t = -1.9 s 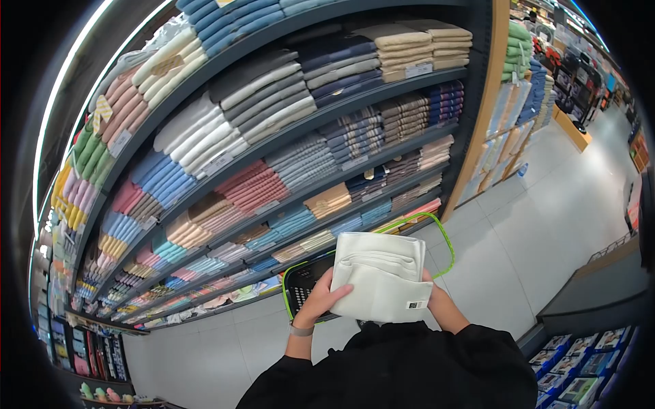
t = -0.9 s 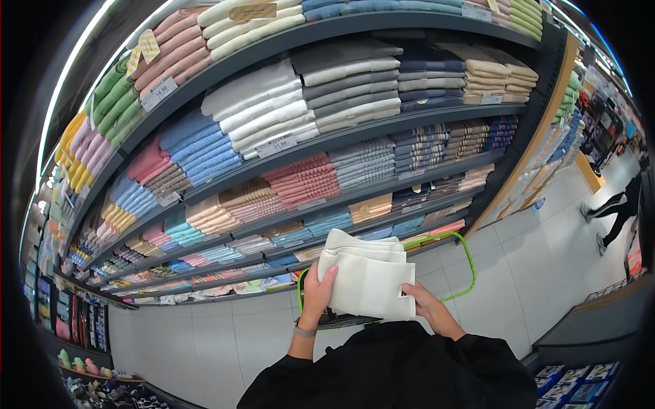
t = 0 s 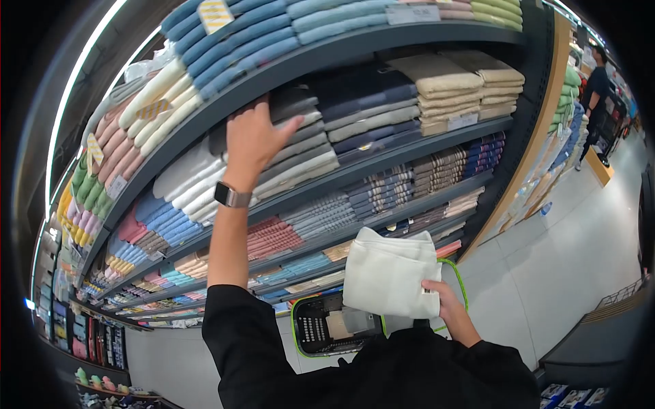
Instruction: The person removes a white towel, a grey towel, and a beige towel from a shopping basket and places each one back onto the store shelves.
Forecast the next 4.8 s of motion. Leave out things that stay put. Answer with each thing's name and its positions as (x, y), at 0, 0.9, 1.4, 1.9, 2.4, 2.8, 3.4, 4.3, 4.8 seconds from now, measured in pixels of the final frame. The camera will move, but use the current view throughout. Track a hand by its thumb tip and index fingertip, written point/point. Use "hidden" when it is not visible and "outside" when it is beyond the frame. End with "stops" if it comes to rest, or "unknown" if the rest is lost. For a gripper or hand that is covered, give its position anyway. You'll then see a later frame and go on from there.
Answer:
white folded towel: (392, 274) (409, 243) (385, 246) (404, 149) (387, 87) (366, 80) (365, 82) (359, 89) (351, 84)
left hand: (295, 117)/(267, 91) (363, 239)/(361, 228) (358, 262)/(347, 232) (369, 138)/(356, 123) (348, 58)/(328, 51) (333, 53)/(318, 38) (340, 102)/(345, 79) (349, 70)/(337, 61) (317, 97)/(305, 87)
right hand: (422, 281)/(413, 272) (447, 232)/(430, 234) (419, 255)/(410, 239) (441, 152)/(434, 143) (418, 57)/(414, 62) (384, 46)/(386, 37) (393, 77)/(393, 67) (367, 65)/(366, 58) (380, 79)/(374, 69)

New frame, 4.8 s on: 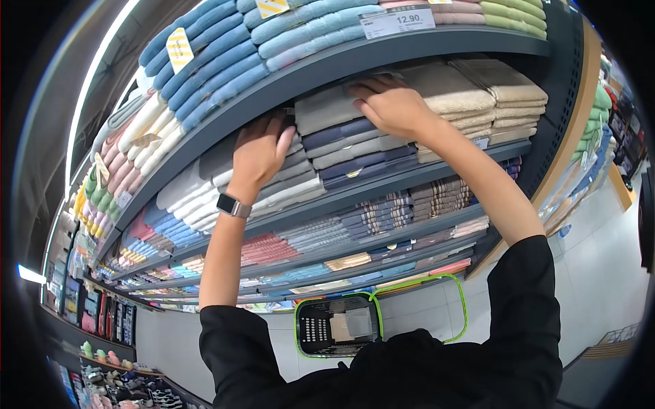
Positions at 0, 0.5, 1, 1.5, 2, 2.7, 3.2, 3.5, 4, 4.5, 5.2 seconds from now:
white folded towel: (338, 105) (355, 99) (352, 100) (346, 103) (344, 101) (343, 102) (347, 103) stops
left hand: (289, 129)/(281, 115) (314, 152)/(314, 144) (305, 134)/(307, 117) (282, 139)/(281, 122) (301, 132)/(298, 125) (277, 146)/(276, 129) (289, 142)/(280, 124) (328, 267)/(325, 255) (338, 380)/(337, 381) (323, 370)/(324, 372) (344, 337)/(343, 337)
right hand: (362, 103)/(358, 91) (398, 124)/(395, 119) (399, 112)/(387, 93) (398, 110)/(387, 97) (394, 110)/(380, 95) (391, 116)/(376, 95) (366, 144)/(347, 123) (387, 257)/(377, 252) (432, 346)/(433, 345) (399, 377)/(400, 376) (426, 396)/(427, 398)

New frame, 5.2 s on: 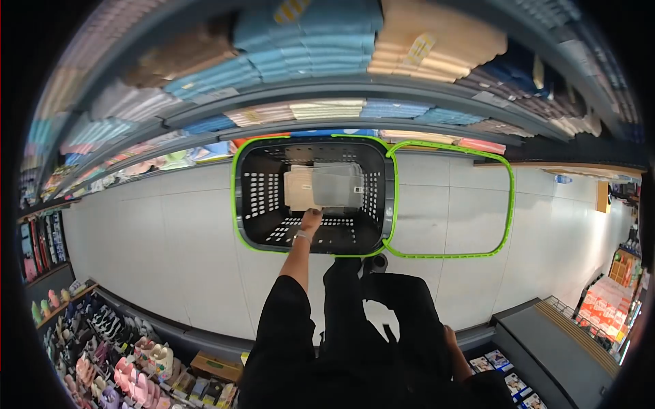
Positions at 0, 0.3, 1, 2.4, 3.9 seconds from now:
grey folded towel: (338, 185) (337, 185) (300, 224) hidden hidden
left hand: (321, 212)/(317, 211) (326, 193)/(317, 193) (291, 234)/(288, 223) unknown
right hand: (442, 325)/(439, 324) (436, 318)/(433, 317) (434, 302)/(429, 299) unknown

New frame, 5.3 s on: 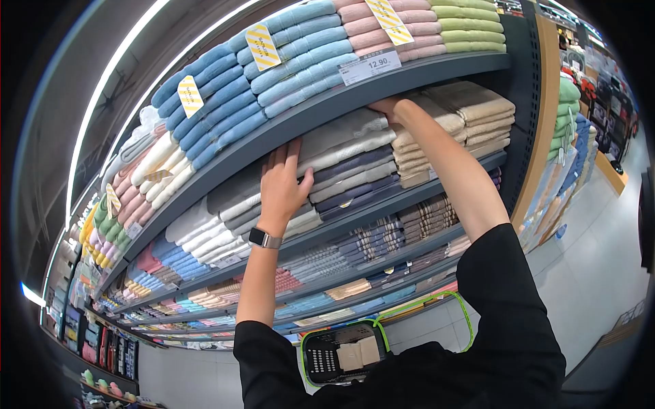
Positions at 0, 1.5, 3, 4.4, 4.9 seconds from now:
grey folded towel: (343, 134) (336, 146) (333, 143) hidden hidden
left hand: (306, 168)/(299, 140) (317, 128)/(307, 114) (307, 170)/(295, 142) (346, 397)/(349, 397) (318, 402)/(321, 404)
right hand: (347, 94)/(352, 89) (334, 123)/(333, 110) (376, 133)/(361, 118) (423, 353)/(423, 355) (406, 388)/(407, 389)

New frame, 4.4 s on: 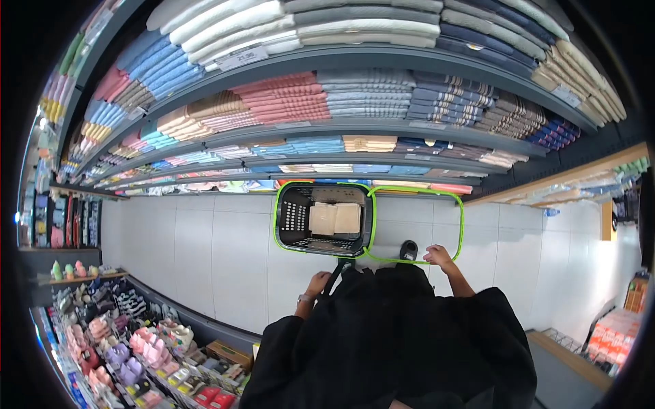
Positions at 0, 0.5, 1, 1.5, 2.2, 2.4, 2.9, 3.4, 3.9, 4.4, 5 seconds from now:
beige folded towel: (347, 218) (347, 218) (347, 218) (347, 217) (341, 217) (342, 215) (393, 208) (523, 183) (569, 57) (538, 24) (543, 27)
left hand: (330, 275)/(331, 275) (293, 273)/(295, 276) (324, 241)/(326, 244) (347, 225)/(346, 228) (337, 219)/(338, 218) (332, 223)/(336, 219) (333, 212)/(361, 208) (545, 185)/(538, 165) unknown
right hand: (427, 249)/(424, 251) (399, 284)/(397, 284) (395, 297)/(394, 298) (406, 299)/(406, 296) (390, 265)/(388, 265) (372, 233)/(354, 235) (416, 225)/(412, 210) (574, 212)/(566, 194) unknown

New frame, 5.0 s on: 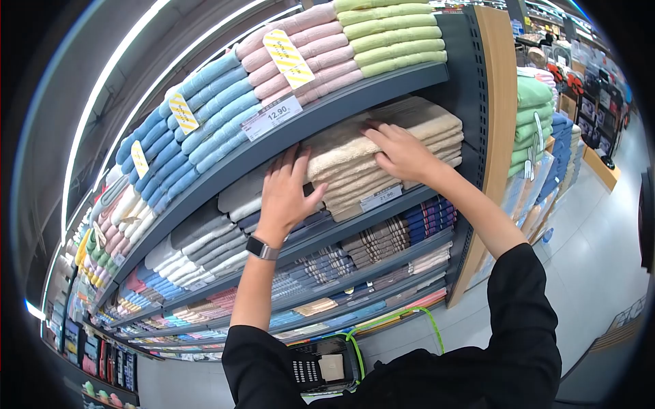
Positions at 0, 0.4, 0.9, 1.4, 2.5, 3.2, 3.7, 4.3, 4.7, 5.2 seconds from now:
beige folded towel: (346, 146) (338, 147) (344, 142) (339, 144) (346, 142) (378, 109) hidden hidden hidden hidden
left hand: (320, 182)/(306, 149) (298, 183)/(290, 147) (300, 187)/(298, 169) (319, 177)/(312, 153) (296, 234)/(293, 215) outside (309, 405)/(313, 407) (314, 387)/(316, 389) (336, 373)/(331, 373) (337, 371)/(332, 368)
right hand: (379, 153)/(368, 131) (368, 155)/(351, 133) (336, 168)/(330, 152) (363, 143)/(366, 133) (320, 158)/(325, 150) (407, 340)/(407, 340) (409, 371)/(411, 373) outside outside outside

